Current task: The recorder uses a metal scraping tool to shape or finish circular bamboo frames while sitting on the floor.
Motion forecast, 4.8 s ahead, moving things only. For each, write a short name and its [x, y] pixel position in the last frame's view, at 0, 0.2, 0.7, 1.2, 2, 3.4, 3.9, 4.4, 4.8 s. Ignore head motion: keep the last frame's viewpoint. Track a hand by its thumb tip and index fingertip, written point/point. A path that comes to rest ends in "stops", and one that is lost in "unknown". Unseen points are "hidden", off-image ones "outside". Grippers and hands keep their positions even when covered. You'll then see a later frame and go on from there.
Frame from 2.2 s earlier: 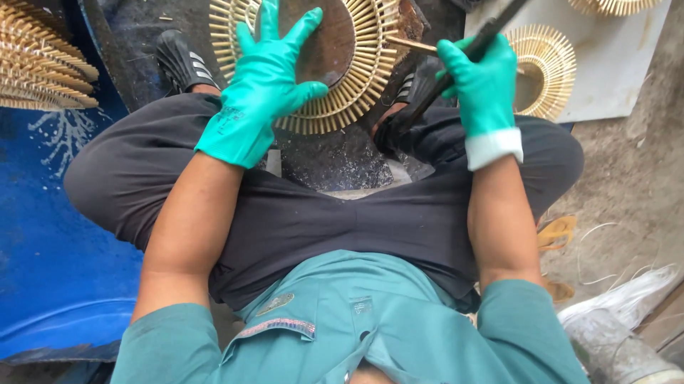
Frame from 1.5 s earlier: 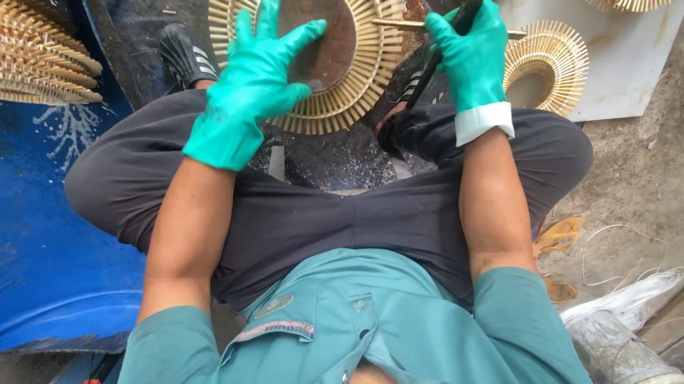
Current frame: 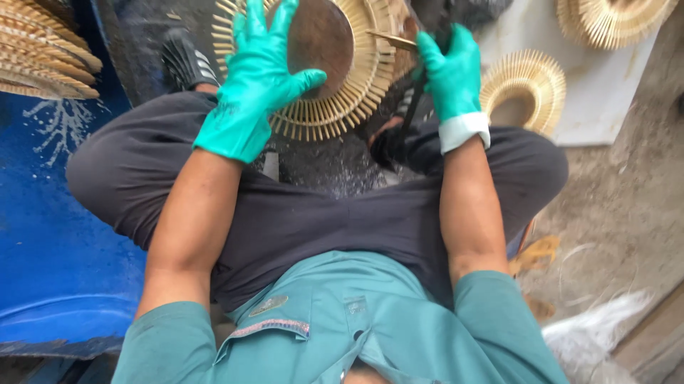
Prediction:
long dark metal scraper: [430, 59] [434, 78] [453, 30] [407, 75] [505, 81] [409, 135] [408, 131] stops
circular spoked bamboo frame: [305, 45] [314, 61] [314, 46] [373, 81] [296, 27] hidden [297, 33] stops
flat bamboo stick: [415, 46] [426, 32] hidden hidden [391, 73] stops
left hand: [317, 75]/outside [258, 45]/[213, 13] [224, 26]/[225, 34] [340, 120]/[355, 88] [309, 37]/[301, 6] unknown
right hand: [421, 36]/[430, 40] [443, 41]/[439, 49] [438, 36]/[425, 41] [404, 65]/[390, 51] [532, 64]/[525, 31] [404, 112]/[401, 102] [405, 109]/[401, 99] stops

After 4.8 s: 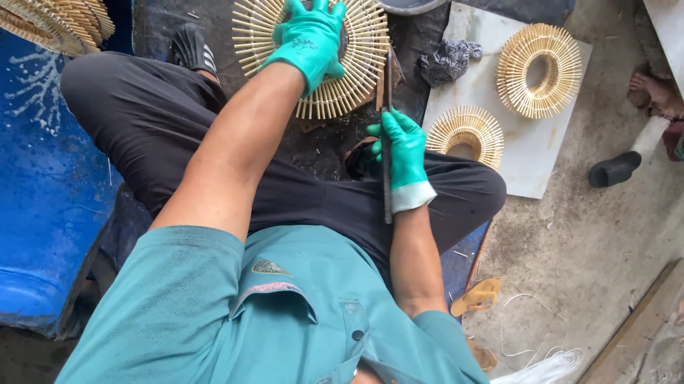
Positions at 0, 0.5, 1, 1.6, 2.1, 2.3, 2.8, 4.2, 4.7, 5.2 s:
left hand: [336, 79]/[342, 6] [331, 82]/[346, 19] [335, 78]/[340, 0] [337, 70]/[345, 8] stops

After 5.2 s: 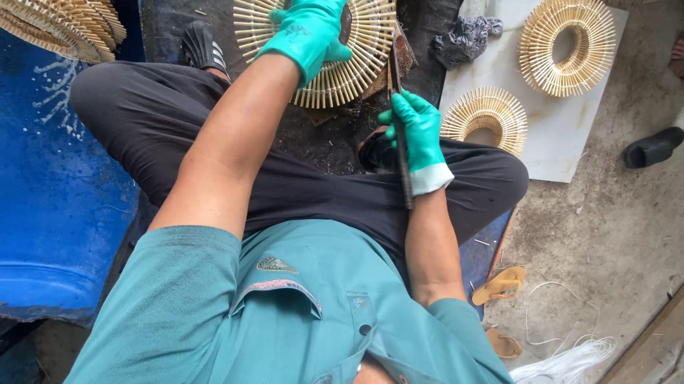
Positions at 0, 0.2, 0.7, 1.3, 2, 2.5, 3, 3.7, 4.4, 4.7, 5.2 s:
long dark metal scraper: [400, 119] [400, 116] [405, 116] [405, 113] [405, 121] [404, 117] [406, 116] [405, 120] [398, 136] stops
right hand: [402, 95]/[398, 88] [403, 95]/[400, 88] [401, 96]/[398, 91] [400, 95]/[397, 92] [403, 96]/[399, 91] [402, 97]/[400, 90] [404, 96]/[402, 89] [404, 100]/[403, 91] [399, 115]/[395, 109] stops

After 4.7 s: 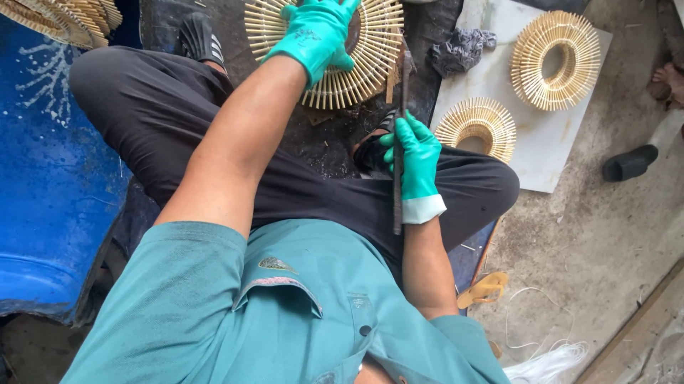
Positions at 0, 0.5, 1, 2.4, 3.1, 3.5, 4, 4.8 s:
long dark metal scraper: [401, 142] [401, 144] [388, 143] [405, 126] [402, 123] [403, 124] [422, 120] [483, 6]
circular spoked bamboo frame: [324, 31] [323, 29] [323, 27] [331, 32] [345, 26] [349, 29] [355, 31] [384, 27]
right hand: [402, 122]/[400, 113] [399, 124]/[396, 114] [391, 121]/[387, 116] [404, 105]/[401, 98] [405, 102]/[402, 97] [407, 102]/[403, 97] [429, 100]/[429, 90] [489, 15]/outside

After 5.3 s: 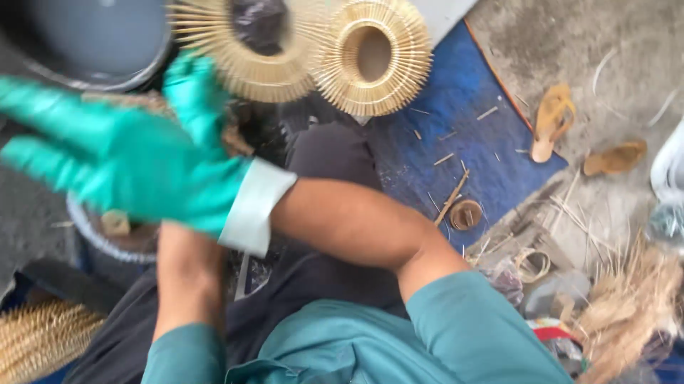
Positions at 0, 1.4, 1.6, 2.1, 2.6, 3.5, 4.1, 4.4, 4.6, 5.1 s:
long dark metal scraper: hidden [188, 107] [173, 113] [201, 161] [235, 157] [232, 116] [218, 255] [235, 263] [218, 259] [225, 270]
circular spoked bamboo frame: [256, 23] [364, 174] stops
circular spoked bamboo frame: hidden outside outside outside [8, 194] outside outside outside outside outside
left hand: [221, 60]/[219, 49] outside outside outside outside outside outside outside outside outside
right hand: [171, 40]/outside [156, 104]/[129, 79] [142, 109]/[123, 87] [128, 140]/[116, 137] [177, 121]/[165, 124] [199, 95]/[179, 48] [203, 258]/[157, 239] [200, 267]/[159, 254] [195, 267]/[151, 256] [188, 277]/[146, 261]

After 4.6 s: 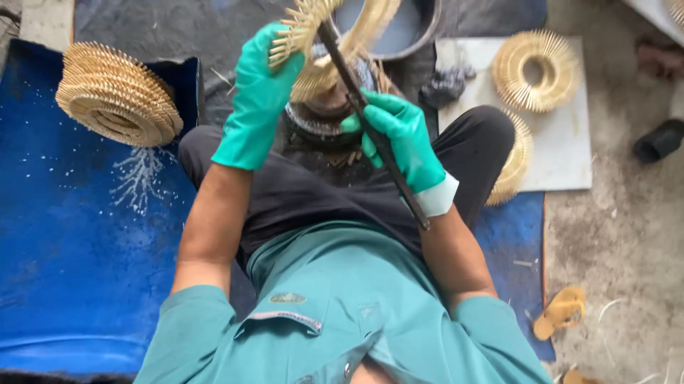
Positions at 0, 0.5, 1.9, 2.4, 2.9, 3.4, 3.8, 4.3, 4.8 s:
long dark metal scraper: [374, 126] [368, 137] [376, 117] [379, 126] [370, 132] [365, 130] [369, 127] [381, 132] [379, 142]
circular spoked bamboo frame: [340, 19] [324, 16] [320, 32] [313, 40] [333, 40] [325, 40] [323, 37] [316, 48] [318, 47]
left hand: [301, 57]/[287, 29] [276, 50]/[260, 30] [283, 57]/[270, 40] [280, 51]/[268, 38] [290, 54]/[274, 38] [281, 57]/[267, 39] [282, 57]/[265, 36] [282, 60]/[271, 44] [279, 55]/[268, 40]

